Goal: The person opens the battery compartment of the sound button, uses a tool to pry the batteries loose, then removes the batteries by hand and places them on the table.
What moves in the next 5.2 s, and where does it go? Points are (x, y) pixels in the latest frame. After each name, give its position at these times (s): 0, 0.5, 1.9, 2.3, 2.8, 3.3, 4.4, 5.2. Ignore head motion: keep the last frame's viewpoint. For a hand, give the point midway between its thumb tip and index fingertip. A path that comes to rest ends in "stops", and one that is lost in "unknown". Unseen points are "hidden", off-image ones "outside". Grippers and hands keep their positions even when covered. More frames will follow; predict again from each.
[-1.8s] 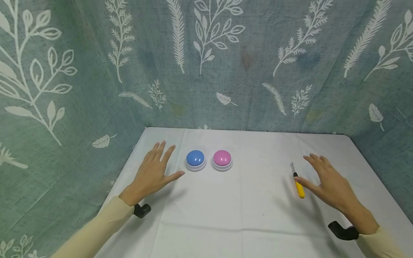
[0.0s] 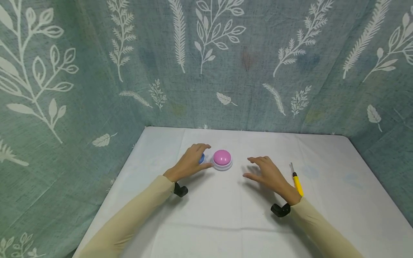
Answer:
pink sound button with white base: (222, 159) (222, 159) (223, 159) (223, 161) (224, 165) (226, 166) (231, 168) (232, 170)
left hand: (204, 156) (211, 156) (215, 160) (215, 161) (217, 165) (218, 167) (221, 168) (221, 170)
right hand: (239, 167) (228, 163) (220, 162) (220, 163) (221, 164) (225, 165) (228, 170) (230, 169)

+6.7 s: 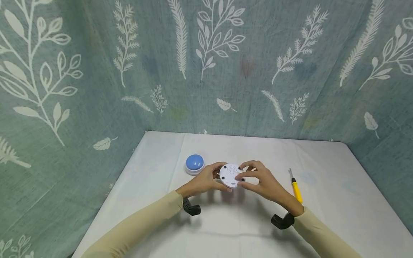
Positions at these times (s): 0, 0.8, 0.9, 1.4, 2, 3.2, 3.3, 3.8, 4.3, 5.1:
white battery cover: (232, 181) (231, 180) (231, 180) (232, 180) (231, 180) (231, 179) (231, 179) (237, 177) (254, 173) (266, 174)
right hand: (230, 182) (227, 183) (227, 183) (227, 182) (227, 183) (228, 180) (228, 180) (231, 176) (246, 175) (257, 176)

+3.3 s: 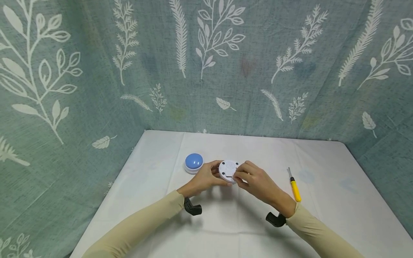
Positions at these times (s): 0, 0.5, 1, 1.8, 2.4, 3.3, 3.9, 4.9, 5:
white battery cover: (230, 178) (237, 175) (254, 172) (265, 173) stops
right hand: (227, 178) (231, 174) (245, 173) (256, 175) (259, 175) (267, 181) (281, 187) (288, 193) (288, 193)

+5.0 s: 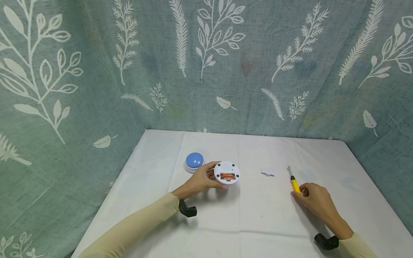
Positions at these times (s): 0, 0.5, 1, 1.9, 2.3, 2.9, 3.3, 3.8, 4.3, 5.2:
yellow-handled screwdriver: (294, 184) (298, 183) (297, 175) (283, 173) (275, 173) (262, 173) (258, 172) (256, 172) (257, 171) (259, 172)
right hand: (288, 192) (295, 190) (295, 181) (283, 175) (277, 174) (263, 173) (259, 171) (255, 170) stops

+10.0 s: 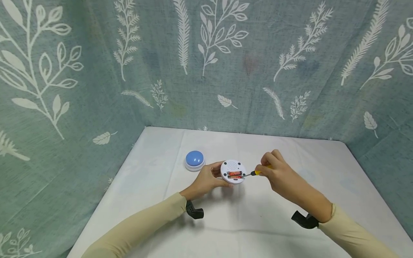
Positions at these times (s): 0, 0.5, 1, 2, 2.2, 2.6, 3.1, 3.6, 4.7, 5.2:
yellow-handled screwdriver: (257, 172) (258, 171) (258, 171) (261, 173) (263, 174) (270, 176) (286, 180) (300, 184) (307, 194) (304, 196)
right hand: (251, 174) (252, 171) (252, 172) (255, 174) (257, 176) (264, 178) (279, 182) (292, 186) (300, 196) (295, 197)

